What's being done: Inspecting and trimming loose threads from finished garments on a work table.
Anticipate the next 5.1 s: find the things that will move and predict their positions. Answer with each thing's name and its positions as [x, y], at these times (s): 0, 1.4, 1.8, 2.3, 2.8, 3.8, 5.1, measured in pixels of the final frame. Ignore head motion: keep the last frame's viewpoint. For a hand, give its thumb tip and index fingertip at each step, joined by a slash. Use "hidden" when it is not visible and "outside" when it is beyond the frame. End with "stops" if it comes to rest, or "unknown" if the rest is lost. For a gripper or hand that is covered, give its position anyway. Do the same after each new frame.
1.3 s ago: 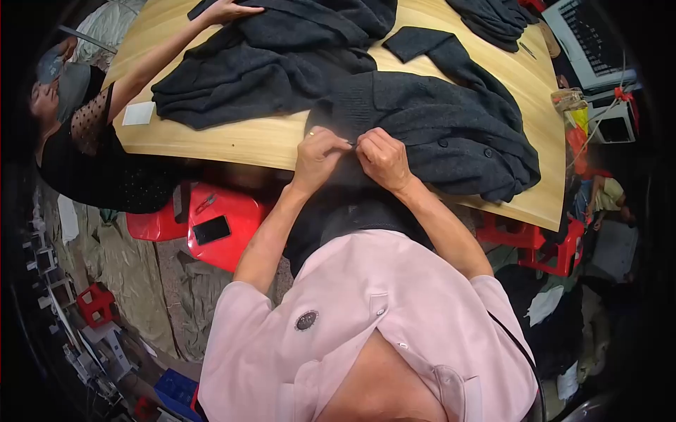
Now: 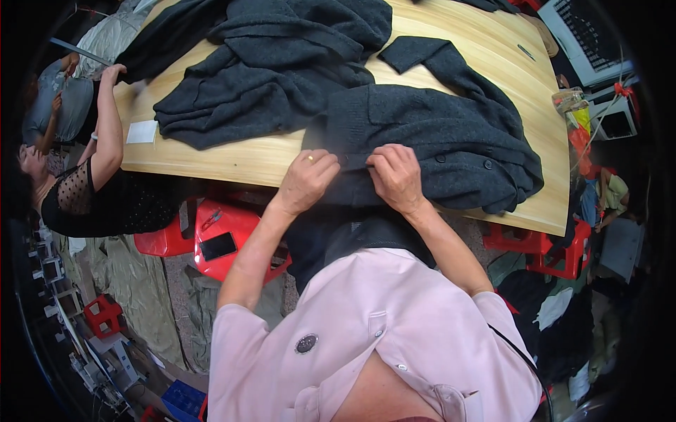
left hand: [332, 172]/[335, 169] [383, 150]/[380, 145] [384, 148]/[381, 144] [387, 153]/[387, 150] [394, 155]/[389, 152] [384, 151]/[381, 148] [392, 158]/[394, 151]
right hand: [375, 161]/[375, 163] [392, 166]/[392, 163] [400, 160]/[398, 156] [397, 163]/[399, 160] [398, 165]/[399, 161] [396, 152]/[398, 154] [432, 172]/[434, 172]

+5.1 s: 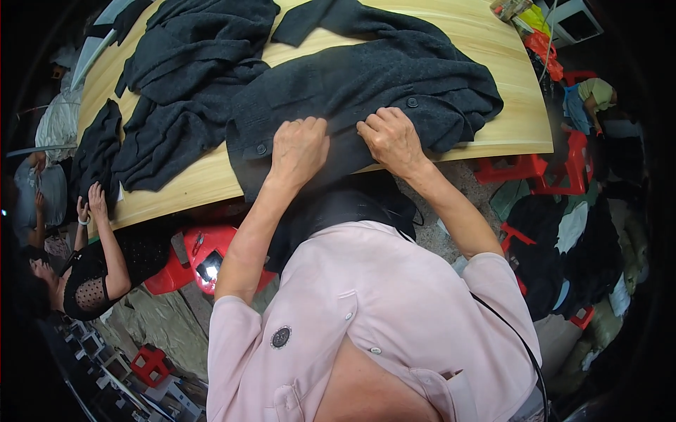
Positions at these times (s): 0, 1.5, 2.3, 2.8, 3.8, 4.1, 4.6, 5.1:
dark grey buttoned cardigan: [359, 90] [382, 81] [367, 89] [364, 91] [356, 92] [361, 86] [383, 91] [345, 88]
left hand: [321, 136]/[320, 129] [341, 112]/[341, 117] [353, 119]/[351, 120] [354, 132]/[350, 122] [350, 129]/[345, 125] [336, 133]/[341, 129] [366, 127]/[368, 114] [404, 107]/[406, 104]
right hand: [369, 135]/[371, 135] [358, 138]/[359, 132] [372, 131]/[373, 126] [366, 133]/[370, 130] [365, 122]/[363, 120] [373, 120]/[367, 113] [407, 130]/[413, 117] [423, 124]/[416, 114]

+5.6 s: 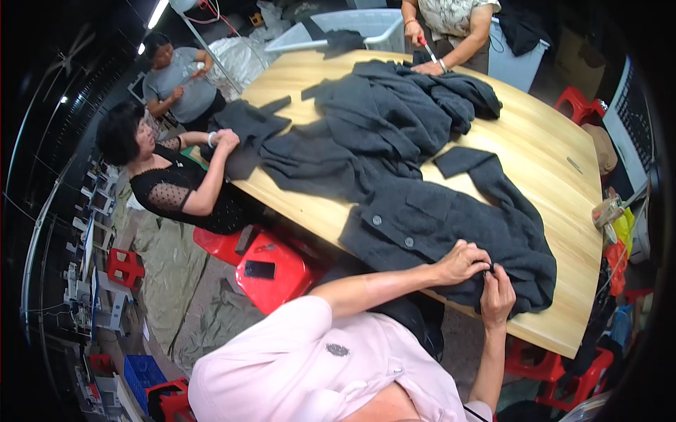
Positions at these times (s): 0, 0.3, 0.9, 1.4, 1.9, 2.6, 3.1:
dark grey buttoned cardigan: [456, 227] [460, 235] [457, 236] [455, 236] [451, 245] [454, 245] [451, 206]
left hand: [486, 268]/[485, 265] [480, 290]/[483, 280] [479, 284]/[481, 276] [480, 284]/[482, 277] [485, 281]/[487, 278] [413, 269]/[410, 261] [380, 230]/[377, 213]
right hand: [490, 276]/[491, 274] [485, 287]/[488, 291] [488, 285]/[489, 287] [488, 288]/[494, 279] [495, 287]/[495, 286] [522, 278]/[533, 270] [569, 170]/[564, 159]

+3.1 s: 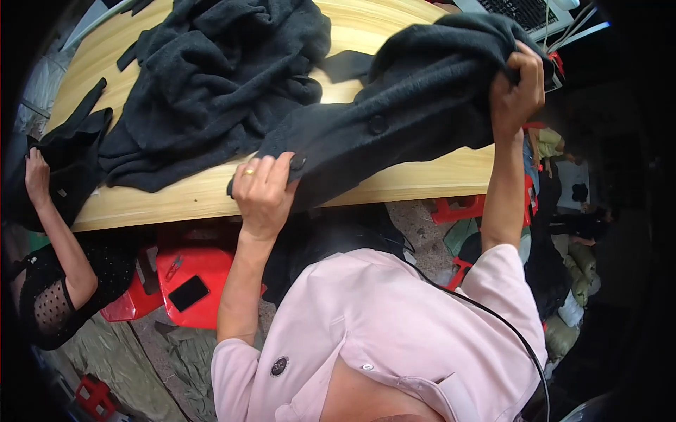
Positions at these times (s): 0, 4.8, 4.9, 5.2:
dark grey buttoned cardigan: hidden [415, 124] [394, 115] [357, 128]
right hand: [506, 63]/[510, 58] [554, 94]/[560, 96] [522, 73]/[531, 72] [419, 156]/[431, 144]

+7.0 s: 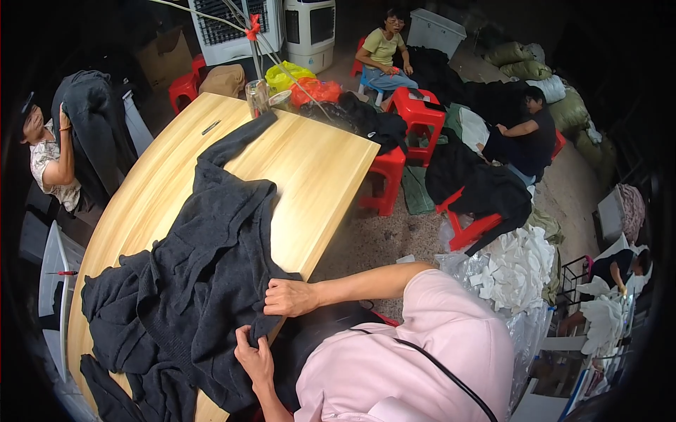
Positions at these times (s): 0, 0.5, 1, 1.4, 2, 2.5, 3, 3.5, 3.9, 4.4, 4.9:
dark grey buttoned cardigan: [217, 283] [221, 288] [230, 275] [230, 279] [243, 264] [243, 260] [239, 267] [236, 260] [238, 259] [230, 272] [236, 271]
left hand: [258, 339]/[251, 330] [244, 383]/[232, 372] [219, 339]/[211, 340] [242, 341]/[232, 339] [228, 279]/[215, 285] [226, 277]/[214, 279] [204, 325]/[200, 318] [204, 313]/[204, 309] [212, 316]/[210, 315] [217, 325]/[218, 323] [237, 323]/[228, 323]
right hand: [277, 314]/[273, 310] [294, 258]/[293, 251] [276, 231]/[289, 221] [280, 226]/[290, 225] [285, 226]/[292, 216] [313, 229]/[313, 218] [308, 191]/[303, 181] [235, 313]/[228, 308] [225, 316]/[218, 314] [225, 328]/[224, 326] [233, 321]/[232, 317]

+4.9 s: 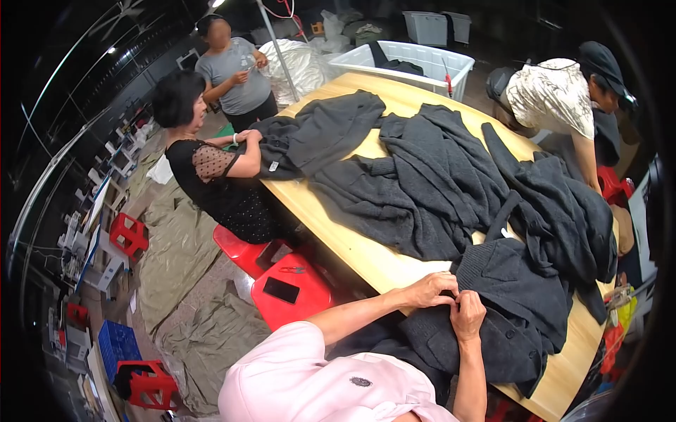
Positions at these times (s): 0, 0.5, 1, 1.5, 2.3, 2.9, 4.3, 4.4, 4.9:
left hand: [453, 305]/[453, 295] [458, 296]/[459, 292] [445, 286]/[444, 280] [473, 296]/[482, 293] [474, 304]/[472, 299] [469, 305]/[472, 299] [500, 313]/[505, 311] [497, 319]/[502, 316] [500, 324]/[502, 320]
right hand: [453, 298]/[459, 301] [462, 296]/[467, 294] [466, 307]/[473, 301] [474, 314]/[477, 309] [472, 316]/[473, 313] [473, 314]/[476, 314] [492, 332]/[498, 324] [491, 334]/[497, 328] [494, 336]/[499, 333]

